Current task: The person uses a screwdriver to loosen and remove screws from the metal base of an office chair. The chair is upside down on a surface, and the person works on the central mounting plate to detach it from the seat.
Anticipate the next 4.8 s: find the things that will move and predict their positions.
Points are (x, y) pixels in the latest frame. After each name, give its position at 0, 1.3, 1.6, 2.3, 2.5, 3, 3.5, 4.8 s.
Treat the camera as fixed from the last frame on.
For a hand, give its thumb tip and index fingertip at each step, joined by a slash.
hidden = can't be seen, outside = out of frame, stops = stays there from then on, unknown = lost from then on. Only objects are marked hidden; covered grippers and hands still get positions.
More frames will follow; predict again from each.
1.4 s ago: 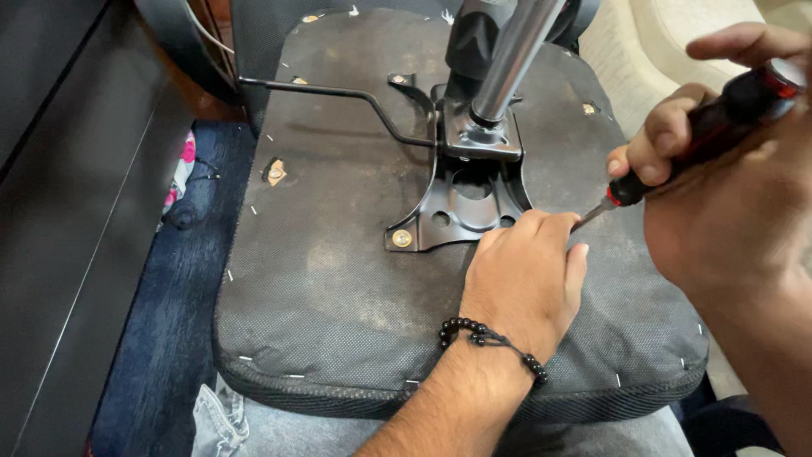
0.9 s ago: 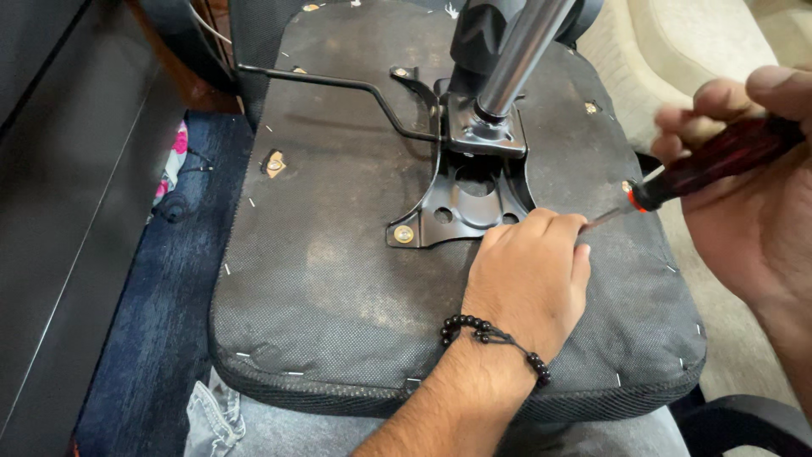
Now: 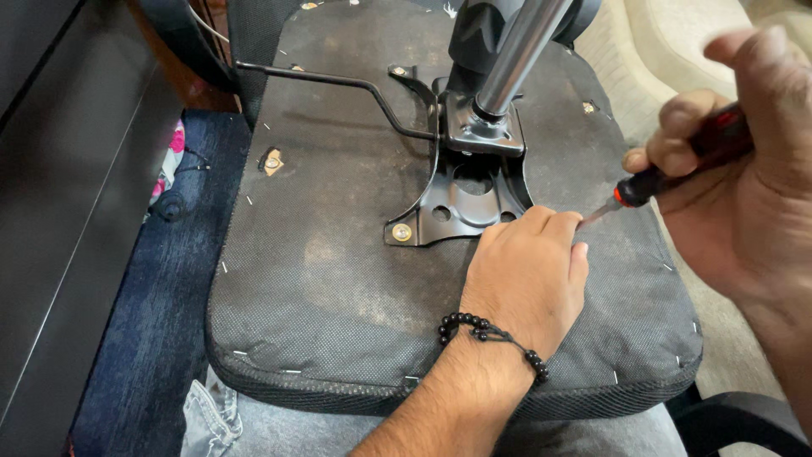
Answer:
red and black screwdriver: (670, 170) (690, 170) (701, 157) (672, 173) (680, 175) (676, 183) (677, 164) (683, 182)
right hand: (771, 91)/(717, 107) (808, 86)/(755, 115) outside/(765, 103) (771, 82)/(710, 117) (787, 138)/(707, 125) (715, 114)/(698, 153) (783, 141)/(690, 144) (763, 74)/(746, 145)

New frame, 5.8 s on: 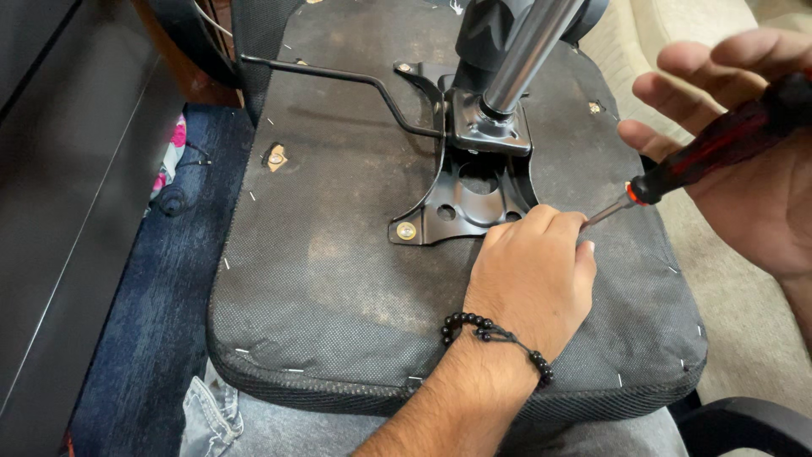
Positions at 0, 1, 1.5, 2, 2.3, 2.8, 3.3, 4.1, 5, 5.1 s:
red and black screwdriver: (695, 159) (695, 167) (696, 170) (692, 146) (682, 150) (698, 183) (694, 140) (709, 199) (709, 180) (700, 174)
left hand: (594, 251)/(585, 225) (593, 251)/(582, 224) (595, 251)/(584, 225) (596, 253)/(584, 222) (595, 252)/(583, 224) (593, 250)/(583, 227) (592, 252)/(580, 224) (595, 249)/(584, 231) (593, 235)/(583, 233) (589, 235)/(580, 236)
right hand: (811, 74)/(734, 65) (791, 82)/(730, 113) (809, 119)/(743, 146) outside/(743, 105) (797, 94)/(735, 116) (811, 90)/(778, 123) (796, 64)/(772, 94) outside/(792, 160) outside/(754, 99) outside/(742, 105)

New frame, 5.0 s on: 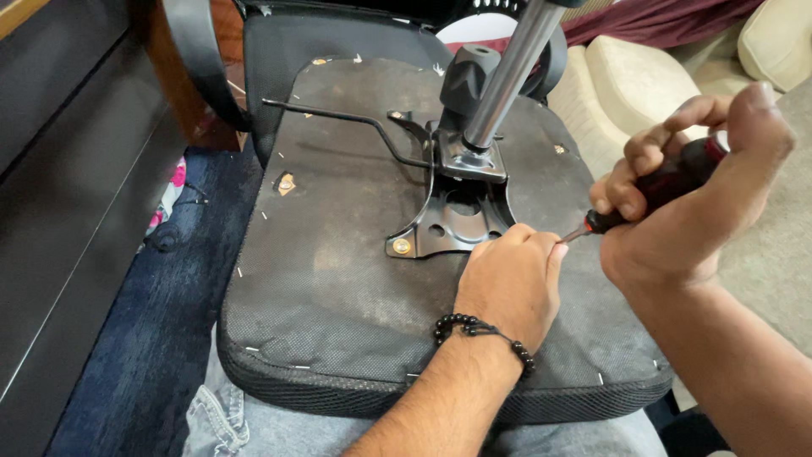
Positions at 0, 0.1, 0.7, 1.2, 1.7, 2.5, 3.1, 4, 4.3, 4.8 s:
red and black screwdriver: (647, 193) (640, 190) (638, 178) (642, 182) (647, 171) (625, 168) (628, 199) (625, 177) (638, 179) (629, 179)
left hand: (564, 245)/(556, 247) (561, 247)/(554, 249) (547, 251)/(552, 237) (556, 250)/(554, 241) (563, 251)/(558, 237) (556, 248)/(550, 233) (558, 244)/(552, 228) (562, 236)/(554, 238) (573, 233)/(547, 232) (567, 235)/(557, 233)
right hand: (747, 104)/(672, 133) (732, 107)/(665, 138) (712, 130)/(667, 146) (733, 126)/(665, 171) (758, 113)/(669, 149) (701, 112)/(663, 153) (680, 125)/(698, 180) (684, 102)/(649, 149) (718, 119)/(698, 126) (696, 94)/(693, 114)

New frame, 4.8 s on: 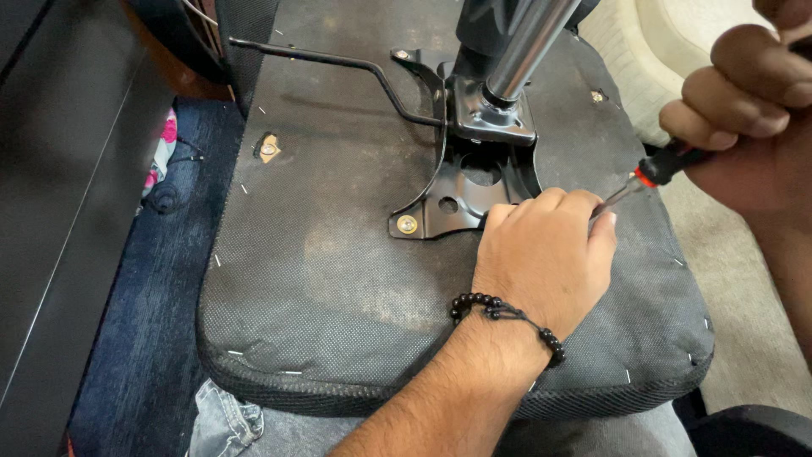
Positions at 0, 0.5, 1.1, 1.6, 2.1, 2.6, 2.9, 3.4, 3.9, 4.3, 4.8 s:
red and black screwdriver: (695, 143) (691, 120) (692, 112) (696, 114) (702, 114) (702, 115) (686, 111) (699, 138) (708, 135) (702, 117) (704, 146)
right hand: outside/(807, 52) (790, 26)/(760, 67) (801, 4)/(741, 45) (809, 10)/(750, 69) outside/(758, 78) outside/(749, 66) (802, 45)/(739, 51) (770, 30)/(734, 61) outside/(744, 88) outside/(751, 77) (784, 48)/(761, 92)

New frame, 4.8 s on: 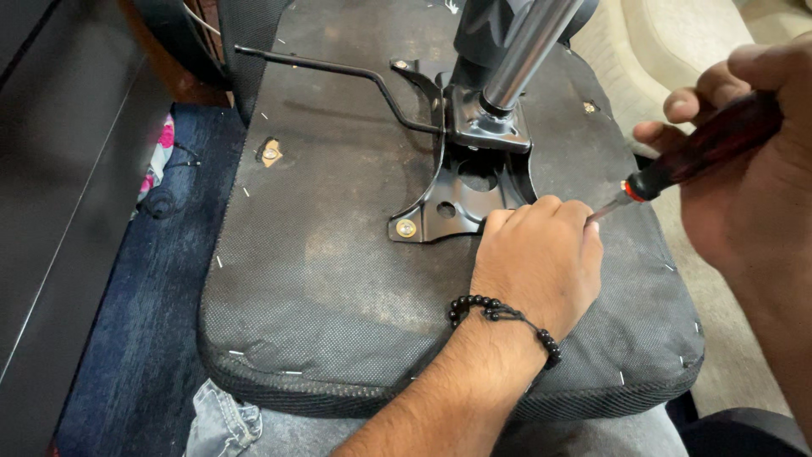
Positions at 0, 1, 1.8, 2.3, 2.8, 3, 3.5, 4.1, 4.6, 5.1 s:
red and black screwdriver: (688, 157) (680, 141) (694, 175) (691, 145) (671, 137) (678, 134) (652, 148) (675, 145) (695, 147) (695, 159)
right hand: (758, 68)/(739, 108) (810, 95)/(714, 107) (750, 80)/(733, 108) (805, 114)/(731, 99) (731, 45)/(717, 71) (769, 53)/(728, 68) (731, 83)/(726, 93) (794, 86)/(719, 104) (797, 98)/(741, 106) (782, 89)/(728, 122)

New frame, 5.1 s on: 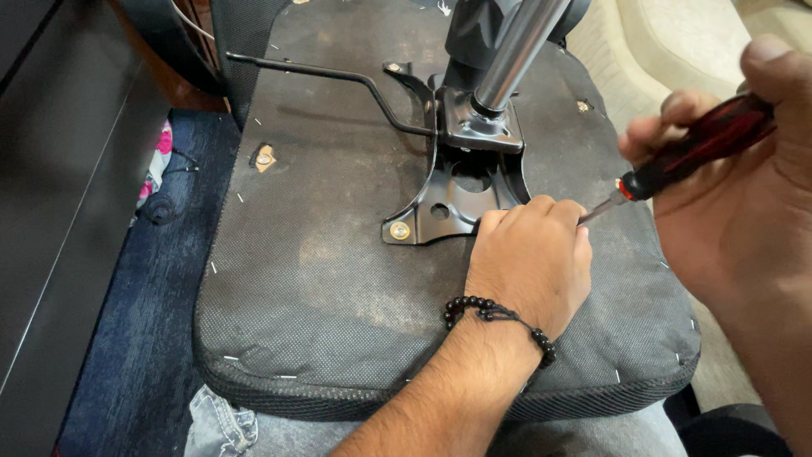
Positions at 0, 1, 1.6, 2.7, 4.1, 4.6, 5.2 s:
red and black screwdriver: (685, 155) (700, 162) (691, 169) (716, 197) (655, 138) (676, 176) (680, 134)
left hand: (587, 234)/(578, 222) (590, 237)/(581, 216) (592, 254)/(568, 187) (569, 237)/(579, 217) (578, 228)/(569, 217) (578, 230)/(571, 225) (569, 235)/(570, 216)
right hand: (769, 84)/(717, 117) (795, 59)/(750, 152) outside/(757, 139) (796, 79)/(748, 133) (745, 136)/(659, 152) (733, 94)/(679, 148) (792, 116)/(716, 85)

